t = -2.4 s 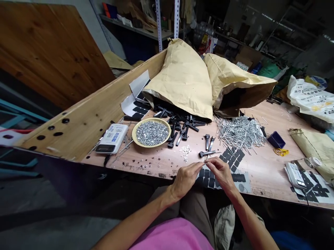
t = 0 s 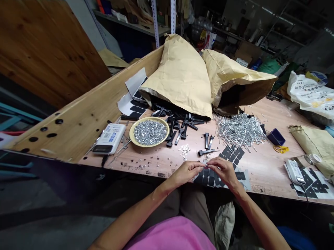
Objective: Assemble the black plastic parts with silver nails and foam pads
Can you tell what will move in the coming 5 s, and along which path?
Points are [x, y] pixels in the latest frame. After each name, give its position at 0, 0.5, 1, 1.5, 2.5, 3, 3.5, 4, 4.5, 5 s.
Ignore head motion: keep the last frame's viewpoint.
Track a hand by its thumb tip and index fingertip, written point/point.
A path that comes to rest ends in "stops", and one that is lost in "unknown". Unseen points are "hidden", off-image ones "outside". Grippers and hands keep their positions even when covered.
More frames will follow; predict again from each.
black plastic part with silver nail: [201, 167] [202, 167] [202, 168] [203, 168] [207, 175] [211, 206] [215, 203] [215, 198] [214, 198] [208, 205]
left hand: [206, 168]/[208, 170] [206, 168]/[209, 169] [207, 171]/[209, 170] [208, 170]/[210, 172] [214, 168]/[214, 168] [215, 189]/[216, 191] [195, 173]/[198, 168] [183, 164]/[186, 158] stops
right hand: [208, 166]/[205, 165] [209, 166]/[205, 166] [208, 168]/[205, 167] [211, 168]/[207, 167] [211, 176]/[205, 174] [212, 197]/[204, 194] [215, 196]/[210, 201] [214, 195]/[210, 203] [213, 193]/[210, 201] [204, 191]/[202, 198]

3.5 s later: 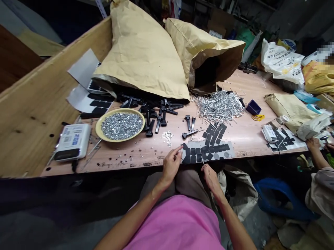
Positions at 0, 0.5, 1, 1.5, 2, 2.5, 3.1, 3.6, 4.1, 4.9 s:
black plastic part with silver nail: [206, 173] [206, 169] [204, 169] [200, 176] [193, 179] [222, 181] hidden hidden hidden hidden
black plastic part with silver nail: [188, 134] [188, 134] [188, 134] [188, 134] [188, 134] [188, 134] [185, 131] [155, 145] [170, 141] [174, 146]
left hand: [181, 152]/[184, 147] [169, 147]/[171, 141] [168, 146]/[169, 141] [168, 146]/[170, 141] [167, 146]/[169, 141] [180, 140]/[181, 135] [199, 125]/[200, 127] [160, 140]/[162, 135] [171, 140]/[175, 135] [177, 145]/[183, 141]
right hand: [205, 167]/[202, 173] [204, 167]/[202, 174] [203, 165]/[201, 172] [195, 166]/[193, 172] [189, 169]/[189, 177] [218, 171]/[216, 179] [227, 158]/[226, 156] [174, 133]/[172, 135] [175, 131]/[180, 129] [182, 139]/[180, 138]

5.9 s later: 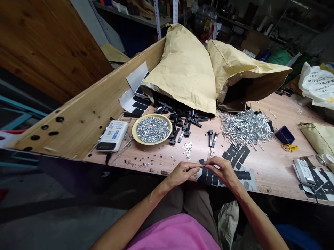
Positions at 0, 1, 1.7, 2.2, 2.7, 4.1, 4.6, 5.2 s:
black plastic part with silver nail: [198, 167] [200, 170] [208, 202] [217, 196] hidden [251, 230] hidden hidden
black plastic part with silver nail: [214, 140] [214, 140] [214, 140] [214, 140] [214, 140] [214, 140] [202, 142] [172, 176]
left hand: [201, 169]/[205, 167] [204, 162]/[206, 163] [211, 187]/[213, 190] [187, 162]/[191, 159] [186, 162]/[190, 159] [215, 146]/[212, 143] [202, 137]/[204, 143] [187, 159]/[186, 151]
right hand: [206, 165]/[202, 166] [204, 168]/[204, 171] [209, 192]/[204, 200] [218, 194]/[215, 201] unknown

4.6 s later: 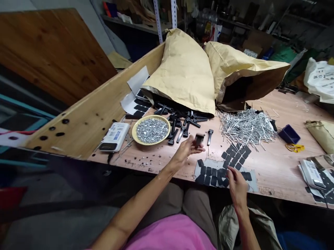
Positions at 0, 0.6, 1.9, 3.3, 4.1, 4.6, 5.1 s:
black plastic part with silver nail: [198, 141] [169, 176] [189, 163] [190, 162] [192, 162] [194, 162] [196, 162]
left hand: [198, 136]/[201, 142] [184, 158]/[183, 151] [196, 157]/[196, 159] [197, 158]/[199, 161] [198, 163]/[199, 166] [197, 161]/[199, 163] [200, 159]/[201, 164]
right hand: [229, 170]/[226, 168] [192, 147]/[190, 150] [196, 160]/[194, 158] [201, 158]/[204, 156] [198, 162]/[197, 161] [202, 158]/[198, 159] [203, 158]/[199, 157]

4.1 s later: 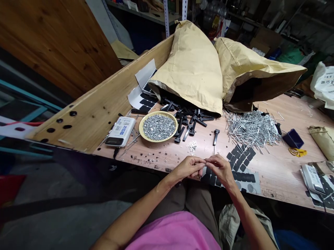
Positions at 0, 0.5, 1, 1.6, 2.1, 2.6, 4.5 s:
black plastic part with silver nail: [200, 163] [202, 163] [204, 163] [205, 164] [205, 162] [203, 162] [226, 202]
black plastic part with silver nail: [216, 136] [216, 136] [216, 136] [216, 136] [216, 136] [216, 136] [215, 152]
left hand: [208, 165]/[207, 167] [207, 163]/[207, 164] [211, 161]/[209, 166] [208, 164]/[211, 167] [210, 159]/[209, 163] [212, 159]/[210, 162] [234, 159]/[239, 160]
right hand: [206, 163]/[205, 162] [211, 160]/[206, 160] [212, 159]/[207, 158] [212, 160]/[211, 165] [213, 157]/[209, 158] [211, 156]/[212, 159] [224, 193]/[220, 198]

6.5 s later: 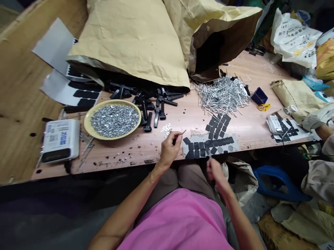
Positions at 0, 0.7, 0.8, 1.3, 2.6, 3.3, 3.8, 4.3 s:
black plastic part with silver nail: [211, 169] [221, 170] [232, 181] hidden hidden hidden hidden hidden
black plastic part with silver nail: [175, 139] [175, 141] [172, 140] [158, 146] [168, 144] [175, 149] [180, 147] [184, 147]
left hand: [180, 136]/[181, 136] [180, 137]/[181, 136] [177, 136]/[179, 134] [164, 140]/[166, 137] [174, 139]/[178, 135] [180, 144]/[184, 145] [184, 146]/[188, 146] [186, 141]/[188, 143]
right hand: [206, 159]/[204, 166] [217, 166]/[215, 173] [227, 170]/[223, 176] [200, 140]/[198, 139] [178, 135]/[178, 134] [182, 141]/[180, 143] [185, 145]/[185, 148] [195, 139]/[195, 148]

